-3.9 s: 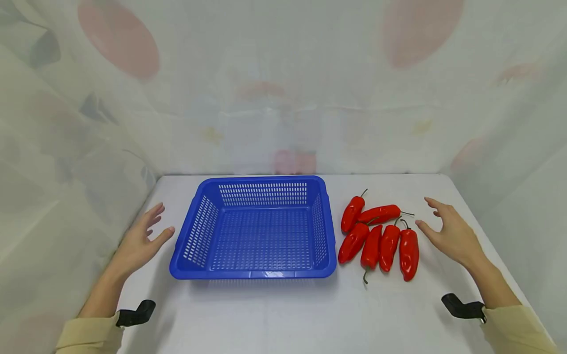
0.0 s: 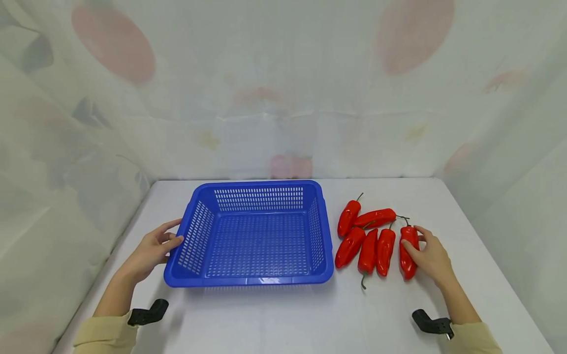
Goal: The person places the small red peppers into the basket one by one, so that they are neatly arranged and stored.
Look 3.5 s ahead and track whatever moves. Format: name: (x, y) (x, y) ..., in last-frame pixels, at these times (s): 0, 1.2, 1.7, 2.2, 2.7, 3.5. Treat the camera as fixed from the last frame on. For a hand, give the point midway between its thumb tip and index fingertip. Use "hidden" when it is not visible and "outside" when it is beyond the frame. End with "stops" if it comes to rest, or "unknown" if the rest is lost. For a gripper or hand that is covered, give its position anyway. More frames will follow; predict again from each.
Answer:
small red pepper: (408, 252) (369, 216) (344, 204) (320, 203) (294, 206) (266, 211)
right hand: (405, 236) (363, 201) (338, 187) (312, 185) (285, 188) (258, 194)

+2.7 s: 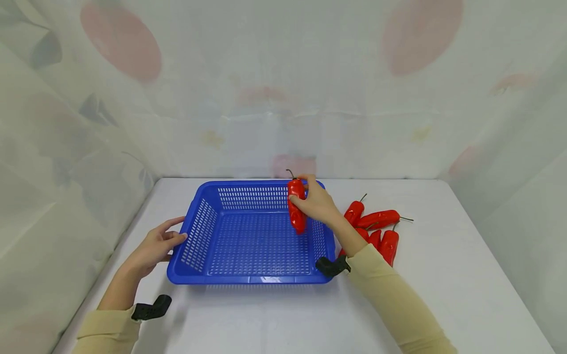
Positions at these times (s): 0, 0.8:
small red pepper: (297, 206) (269, 211)
right hand: (288, 187) (261, 193)

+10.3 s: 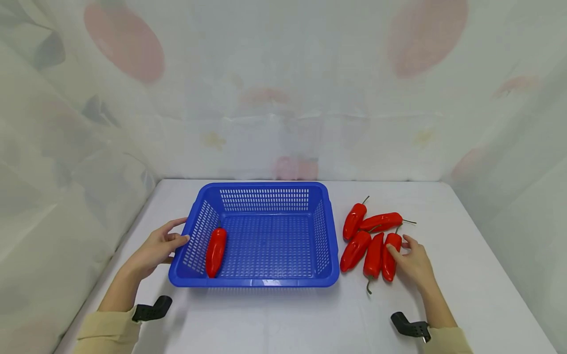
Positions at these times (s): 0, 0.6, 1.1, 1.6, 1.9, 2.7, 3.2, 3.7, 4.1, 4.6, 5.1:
small red pepper: (391, 258) (393, 257) (394, 258) (397, 252) (396, 249) (377, 231) (362, 215) (342, 210) (328, 209) (311, 207) (297, 208)
right hand: (393, 244) (391, 245) (392, 243) (395, 238) (393, 233) (375, 214) (360, 199) (341, 193) (325, 192) (308, 189) (290, 191)

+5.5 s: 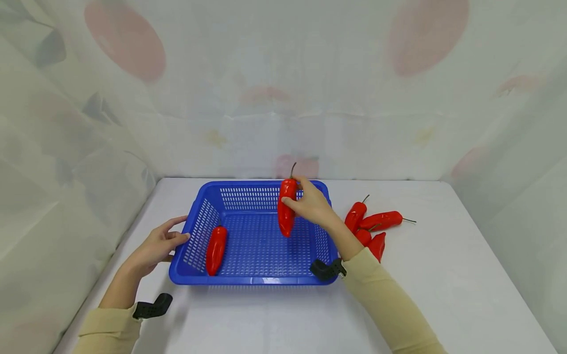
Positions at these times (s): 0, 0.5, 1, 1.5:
small red pepper: (287, 206) (277, 208) (263, 210) (255, 213)
right hand: (282, 188) (269, 191) (256, 192) (248, 197)

